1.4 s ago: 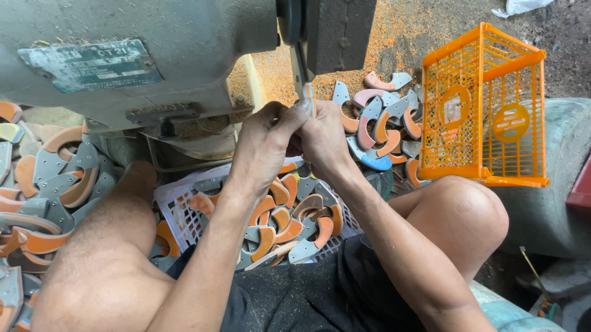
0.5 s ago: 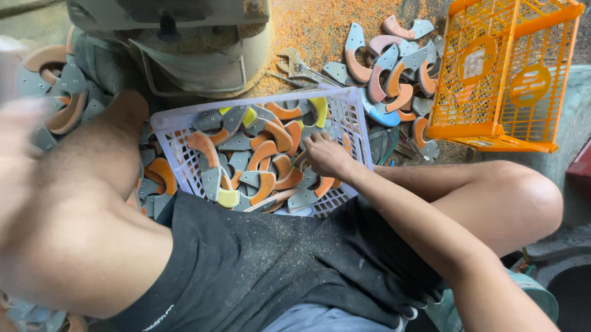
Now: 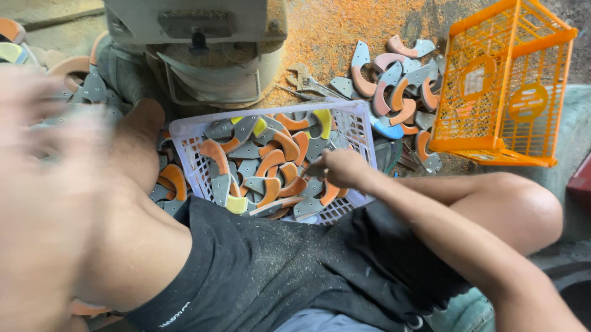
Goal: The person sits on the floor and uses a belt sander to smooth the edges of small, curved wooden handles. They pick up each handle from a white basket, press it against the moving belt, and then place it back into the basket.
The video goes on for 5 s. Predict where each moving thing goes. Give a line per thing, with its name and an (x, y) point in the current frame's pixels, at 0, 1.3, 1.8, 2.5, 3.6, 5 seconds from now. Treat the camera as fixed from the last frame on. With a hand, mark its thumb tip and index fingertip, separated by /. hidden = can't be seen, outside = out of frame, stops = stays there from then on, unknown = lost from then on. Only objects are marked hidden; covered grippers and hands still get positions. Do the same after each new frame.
curved orange and grey handle with red stripe: (314, 166) (355, 62) (355, 60) (355, 58) (357, 48) (362, 31)
left hand: (106, 144)/(89, 131) (347, 78)/(359, 99) (348, 76)/(359, 99) (348, 73)/(357, 101) (350, 57)/(362, 86) (352, 36)/(358, 70)
right hand: (328, 172)/(322, 163) (335, 95)/(338, 118) (334, 94)/(337, 115) (334, 90)/(334, 110) (338, 77)/(330, 97) (340, 55)/(342, 80)

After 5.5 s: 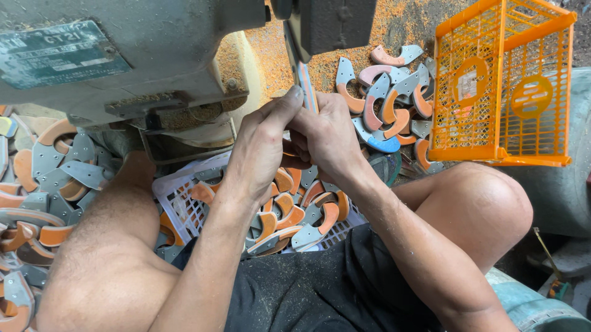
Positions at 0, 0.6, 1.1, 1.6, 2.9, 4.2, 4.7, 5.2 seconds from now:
curved orange and grey handle with red stripe: (306, 83) (300, 112) (315, 133) (310, 129) (306, 117) (310, 105) (307, 100) (305, 93)
left hand: (292, 91)/(314, 112) (291, 103)/(298, 110) (303, 143)/(307, 130) (306, 134)/(315, 129) (303, 123)/(310, 122) (301, 114)/(311, 118) (301, 107)/(310, 116) (298, 100)/(308, 109)
right hand: (289, 104)/(283, 125) (283, 141)/(291, 157) (325, 116)/(294, 138) (318, 110)/(300, 142) (315, 98)/(302, 140) (312, 93)/(300, 126) (312, 88)/(301, 120) (310, 78)/(297, 111)

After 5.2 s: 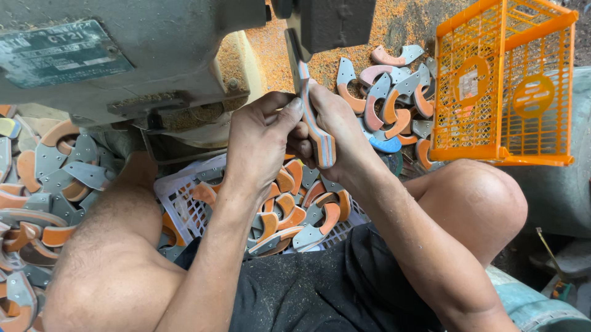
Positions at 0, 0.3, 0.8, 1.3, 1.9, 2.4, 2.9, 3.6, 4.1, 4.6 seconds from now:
curved orange and grey handle with red stripe: (307, 95) (306, 92) (306, 86) (302, 97) (314, 136) (313, 130) (311, 112) (307, 95) (308, 86) (307, 81)
left hand: (300, 102)/(309, 111) (299, 98)/(307, 109) (300, 90)/(306, 103) (299, 100)/(303, 105) (310, 141)/(316, 134) (306, 137)/(313, 132) (304, 121)/(310, 112) (301, 104)/(310, 102) (299, 97)/(310, 94) (297, 87)/(309, 93)
right hand: (312, 81)/(299, 113) (313, 76)/(298, 110) (310, 67)/(297, 102) (306, 77)/(292, 109) (322, 116)/(303, 147) (322, 109)/(301, 142) (318, 92)/(304, 134) (315, 74)/(302, 117) (312, 74)/(300, 108) (312, 59)/(300, 103)

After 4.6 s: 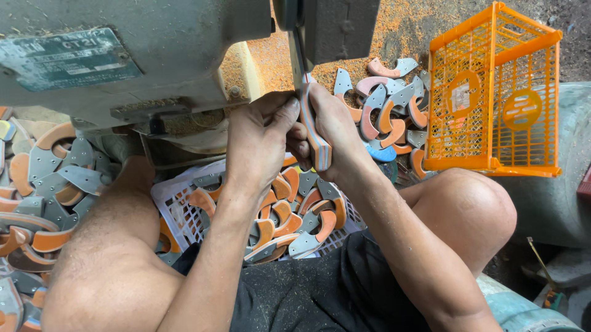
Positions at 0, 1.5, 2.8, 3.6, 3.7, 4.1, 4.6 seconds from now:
curved orange and grey handle with red stripe: (306, 94) (307, 90) (301, 119) (307, 121) (308, 117) (305, 90) (304, 90)
left hand: (296, 100)/(307, 106) (294, 90)/(305, 95) (305, 137)/(282, 107) (322, 155)/(316, 155) (321, 152)/(314, 154) (302, 119)/(308, 123) (302, 106)/(305, 117)
right hand: (310, 73)/(299, 114) (306, 73)/(296, 102) (299, 157)/(298, 143) (298, 158)/(298, 169) (299, 156)/(299, 169) (291, 115)/(284, 136) (290, 108)/(289, 130)

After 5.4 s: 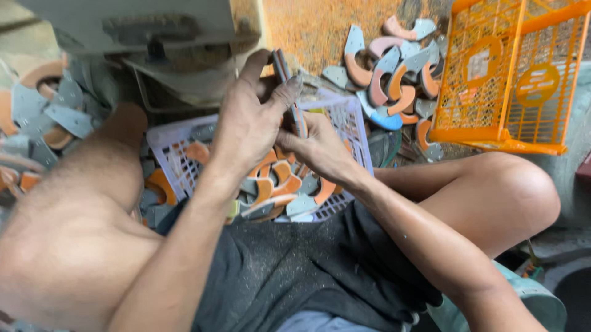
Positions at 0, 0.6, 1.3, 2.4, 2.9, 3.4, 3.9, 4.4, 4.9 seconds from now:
curved orange and grey handle with red stripe: (289, 94) outside hidden hidden hidden hidden hidden hidden hidden
curved orange and grey handle with orange stripe: hidden (259, 145) (310, 83) (328, 68) (327, 64) (326, 59) (328, 54) (331, 45) (332, 38)
left hand: (301, 80)/(272, 51) (47, 151)/(30, 126) (308, 108)/(302, 87) (315, 88)/(335, 105) (316, 84)/(335, 103) (313, 78)/(334, 102) (314, 72)/(335, 94) (316, 61)/(338, 82) (317, 53)/(337, 76)
right hand: (273, 132)/(279, 139) (267, 159)/(270, 144) (292, 126)/(291, 133) (308, 107)/(317, 129) (305, 104)/(314, 125) (305, 100)/(309, 116) (308, 90)/(308, 111) (309, 80)/(312, 104) (308, 72)/(306, 94)

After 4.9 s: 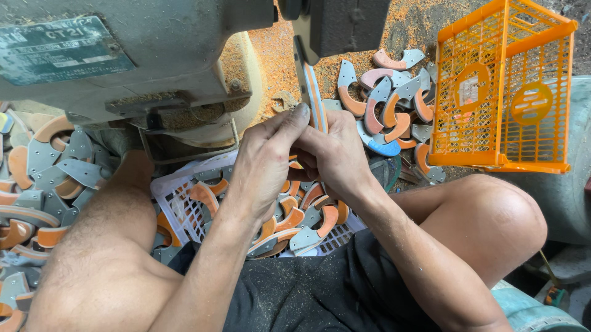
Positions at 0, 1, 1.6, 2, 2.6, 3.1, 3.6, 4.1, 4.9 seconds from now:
curved orange and grey handle with orange stripe: (313, 92) (312, 84) (311, 114) (319, 145) (317, 135) (314, 131) (312, 126) (313, 121) (313, 114)
left hand: (299, 109)/(321, 125) (297, 91)/(316, 114) (292, 115)/(296, 114) (305, 145)/(305, 128) (309, 141)/(318, 133) (307, 135)/(316, 124) (307, 131)/(313, 122) (305, 130)/(311, 122) (305, 124)/(314, 120)
right hand: (293, 123)/(293, 144) (292, 108)/(286, 126) (293, 149)/(295, 158) (329, 125)/(308, 146) (326, 114)/(303, 145) (324, 109)/(304, 145) (321, 106)/(302, 140) (320, 103)/(304, 136) (313, 104)/(304, 130)

